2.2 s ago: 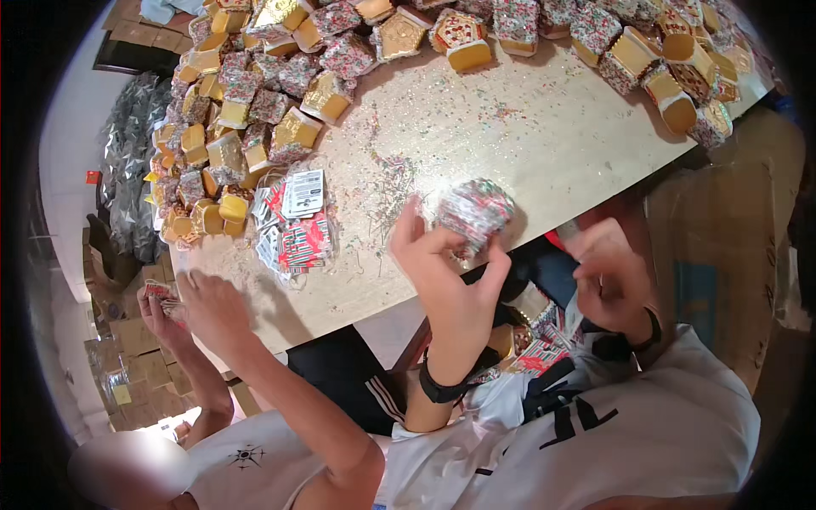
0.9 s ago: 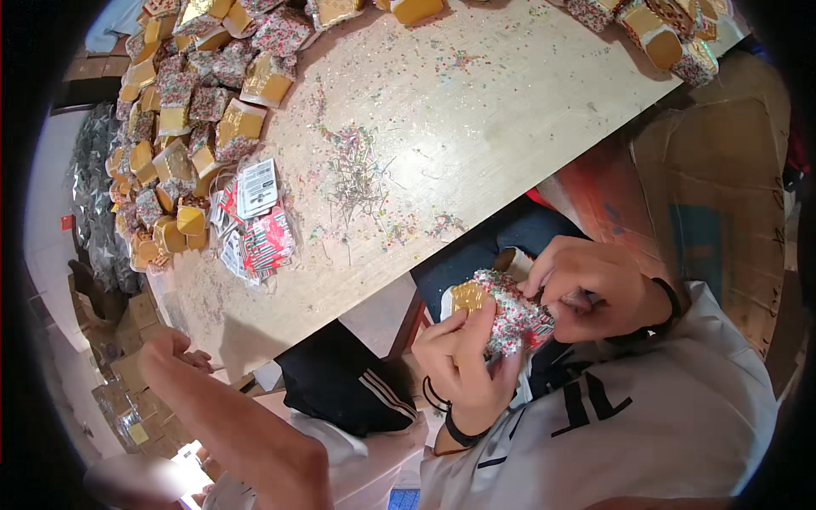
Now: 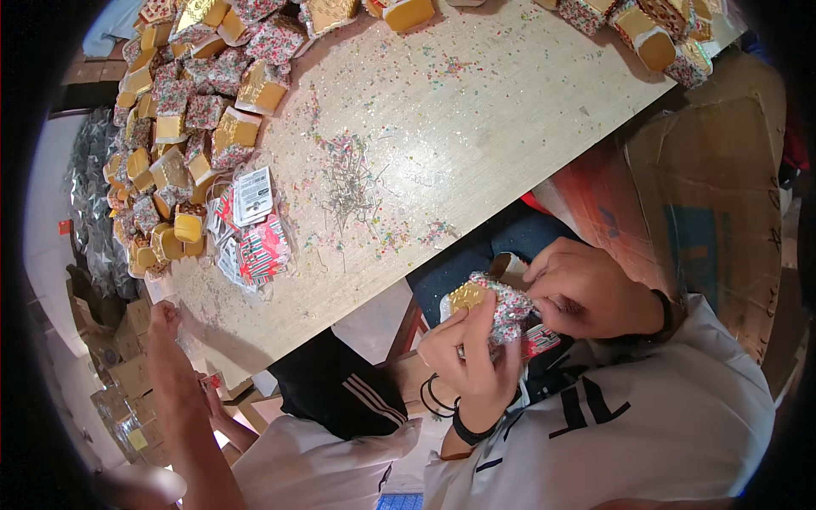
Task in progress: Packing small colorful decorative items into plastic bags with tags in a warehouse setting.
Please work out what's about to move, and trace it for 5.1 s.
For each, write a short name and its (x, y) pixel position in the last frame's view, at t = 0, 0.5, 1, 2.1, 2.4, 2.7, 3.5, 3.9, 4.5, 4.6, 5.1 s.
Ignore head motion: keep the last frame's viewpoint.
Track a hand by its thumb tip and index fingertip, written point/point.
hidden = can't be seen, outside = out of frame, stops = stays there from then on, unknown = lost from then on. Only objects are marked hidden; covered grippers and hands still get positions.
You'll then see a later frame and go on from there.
gingerbread house ornament: (487, 306) (483, 299) (414, 297) (416, 323) stops
gingerbread house ornament: (507, 268) (507, 268) (507, 268) (507, 268) (511, 274) (522, 238) (518, 223) (518, 223) hidden hidden hidden
bunch of red striped tags: (530, 334) (530, 334) (530, 334) (534, 320) (555, 317) (530, 307) (499, 361) (472, 328) (460, 332) (466, 318) (480, 276)
red striped hang tag: (539, 339) (533, 341) (486, 305) hidden hidden hidden hidden hidden hidden hidden hidden
left hand: (509, 330)/(490, 297) (498, 325)/(487, 291) (440, 321)/(390, 287) (546, 335)/(531, 296) (538, 339)/(528, 323) (528, 327)/(515, 317) (512, 341)/(501, 324) (492, 337)/(479, 323) (460, 336)/(449, 346) (450, 332)/(443, 343) (455, 348)/(434, 362)
right hand: (540, 305)/(533, 294) (546, 310)/(533, 293) (561, 298)/(551, 256) (544, 331)/(544, 253) (552, 274)/(539, 244) (562, 296)/(538, 257) (495, 350)/(497, 335) (453, 327)/(487, 307) (459, 303)/(432, 289) (461, 269)/(440, 271) (425, 263)/(399, 200)

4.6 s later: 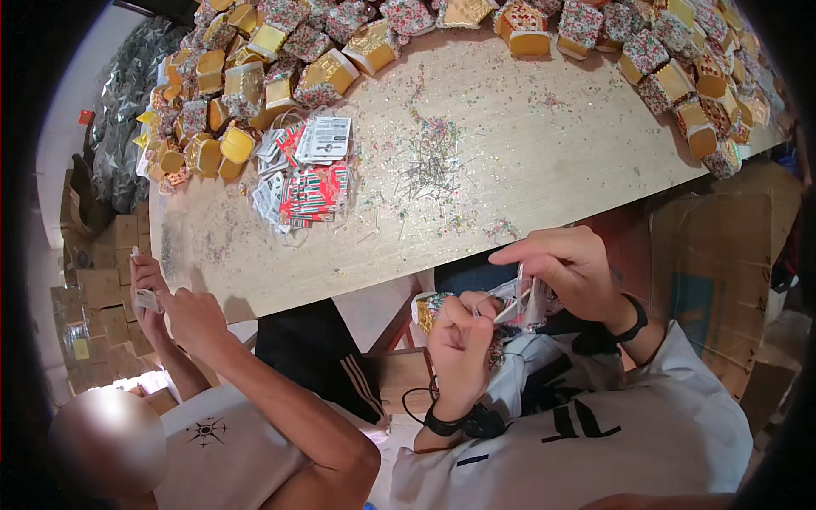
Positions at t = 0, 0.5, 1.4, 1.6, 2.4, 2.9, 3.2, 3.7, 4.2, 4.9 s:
bunch of red striped tags: (523, 303) (551, 266) (551, 266) (551, 266) (551, 266) hidden hidden hidden hidden hidden
red striped hang tag: hidden (461, 366) (491, 305) (492, 309) (539, 299) (558, 283) (565, 298) (561, 317) (583, 289) (590, 283)
left hand: (488, 322)/(473, 333) (491, 337)/(471, 345) (515, 285)/(480, 231) (519, 293)/(452, 238) (535, 298)/(540, 282) (549, 296)/(560, 274) (568, 304)/(586, 273) (563, 313)/(574, 300) (581, 255)/(573, 273) (583, 67)/(547, 17)
right hand: (521, 263)/(500, 261) (478, 255)/(476, 190) (563, 244)/(573, 239) (571, 269)/(595, 275) (545, 299)/(540, 296) (562, 293)/(550, 291) (573, 302)/(571, 303) (581, 315)/(583, 315) (590, 272)/(603, 265) (607, 281)/(620, 273)

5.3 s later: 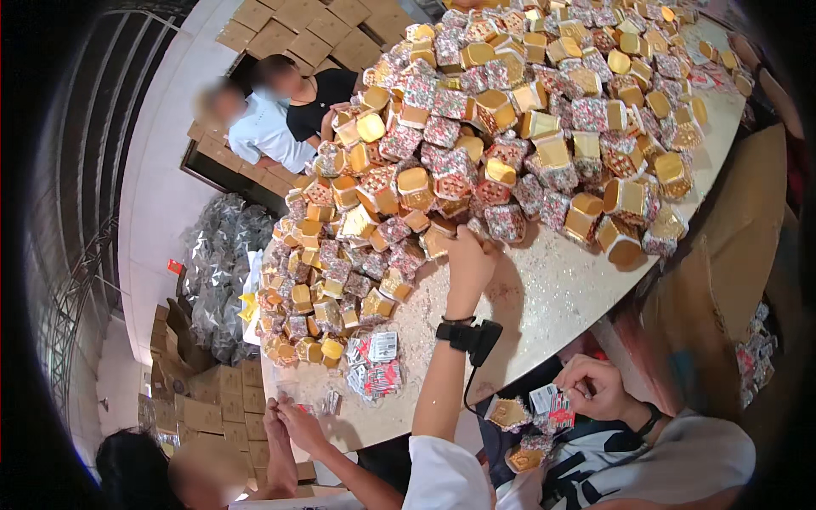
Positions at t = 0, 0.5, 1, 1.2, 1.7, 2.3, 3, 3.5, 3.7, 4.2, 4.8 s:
gingerbread house ornament: (477, 233) (448, 387) (475, 402) (489, 413) (493, 422) (500, 422) (493, 416) (479, 446) (444, 443) (481, 441) hidden
bunch of red striped tags: hidden hidden hidden hidden hidden hidden hidden (538, 408) (526, 415) (519, 478) (519, 428)
red striped hang tag: (553, 405) (565, 403) (558, 405) (545, 418) (532, 427) hidden hidden hidden (488, 438) hidden hidden
left hand: (484, 241)/(463, 229) (489, 394)/(394, 366) (487, 410)/(465, 383) (501, 424)/(484, 393) (509, 428)/(492, 400) (508, 428)/(505, 394) (502, 426)/(502, 394) (513, 451)/(482, 428) (476, 439)/(433, 425) (480, 462)/(485, 429) (521, 455)/(516, 444)
right hand: (566, 396)/(569, 390) (578, 389)/(578, 385) (575, 395)/(581, 393) (530, 424)/(528, 421) (521, 422)/(517, 418) (528, 419)/(521, 410) (519, 429)/(511, 422) (552, 423)/(534, 401) (545, 418)/(535, 402) (520, 457)/(516, 449) (528, 460)/(519, 426)

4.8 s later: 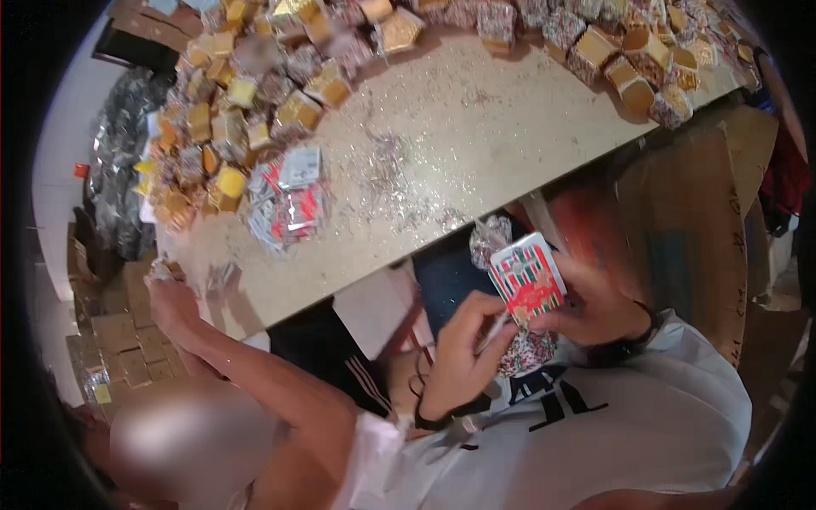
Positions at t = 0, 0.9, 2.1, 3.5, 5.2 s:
bunch of red striped tags: (525, 280) (507, 369) (533, 364) (502, 306) (495, 321)
left hand: (514, 326)/(505, 310) (497, 399)/(512, 374) (500, 399)/(526, 373) (479, 351)/(497, 330) (492, 344)/(480, 318)
right hand: (534, 330)/(516, 282) (544, 268)/(542, 227) (580, 139)/(568, 141) (550, 338)/(515, 234) (546, 315)/(516, 285)

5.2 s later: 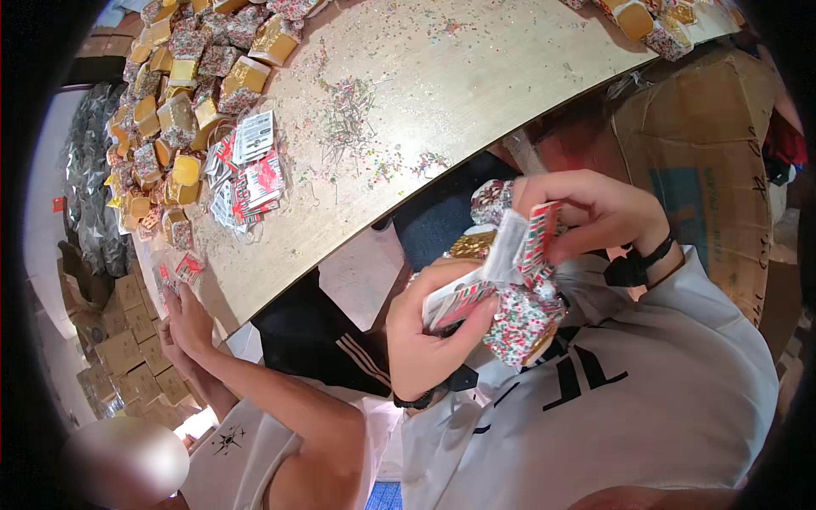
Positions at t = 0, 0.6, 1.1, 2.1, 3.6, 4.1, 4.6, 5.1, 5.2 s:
gingerbread house ornament: (523, 321) (524, 309) (525, 299) (451, 306) (393, 356) (415, 363) (402, 363) (509, 268) (507, 257)
bunch of red striped tags: (491, 274) (508, 277) (446, 272) (474, 216) (451, 232) (482, 218) (473, 221) (481, 199) (478, 200)
left hand: (490, 302)/(473, 271) (494, 289)/(473, 242) (446, 262)/(460, 245) (421, 305)/(424, 221) (332, 367)/(351, 237) (353, 341)/(390, 197) (324, 340)/(362, 195) (465, 241)/(417, 195) (424, 234)/(433, 178)
right hand: (553, 263)/(513, 228) (542, 283)/(515, 250) (524, 218)/(506, 214) (544, 212)/(490, 153) (575, 245)/(551, 179) (551, 195)/(589, 127) (580, 165)/(578, 123) (560, 189)/(611, 157) (564, 202)/(615, 210)

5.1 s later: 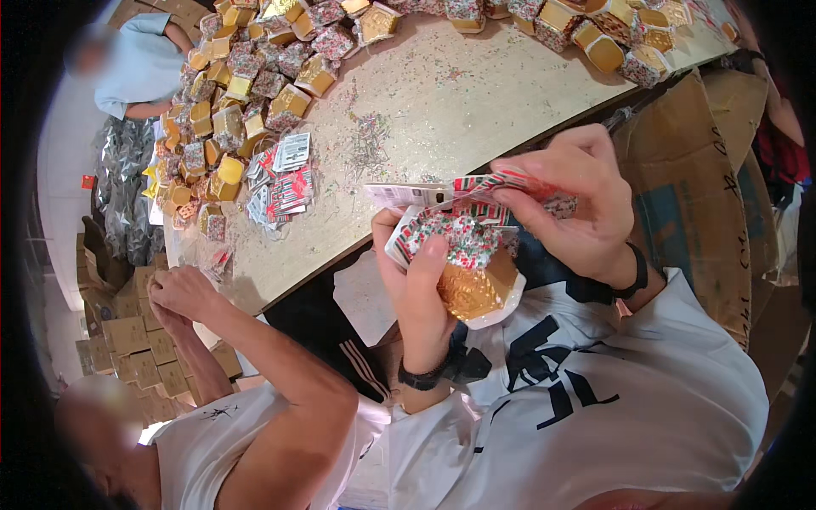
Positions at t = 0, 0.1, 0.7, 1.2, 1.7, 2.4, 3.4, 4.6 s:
gingerbread house ornament: (474, 261) (477, 257) (483, 271) (512, 285) (515, 288) (498, 322) hidden hidden
bunch of red striped tags: (446, 200) (446, 203) (451, 203) (462, 241) (463, 253) (481, 275) (492, 270) (488, 225)
left hand: (434, 232)/(406, 203) (407, 230)/(421, 193) (423, 257)/(421, 221) (525, 304)/(458, 248) (530, 312)/(474, 271) (500, 342)/(465, 285) (477, 278)/(467, 286) (461, 230)/(464, 209)
right hand: (512, 194)/(534, 156) (517, 205)/(540, 195) (514, 200)/(490, 190) (495, 247)/(476, 214) (483, 256)/(474, 237) (525, 244)/(519, 234) (487, 250)/(473, 235) (520, 168)/(510, 160)

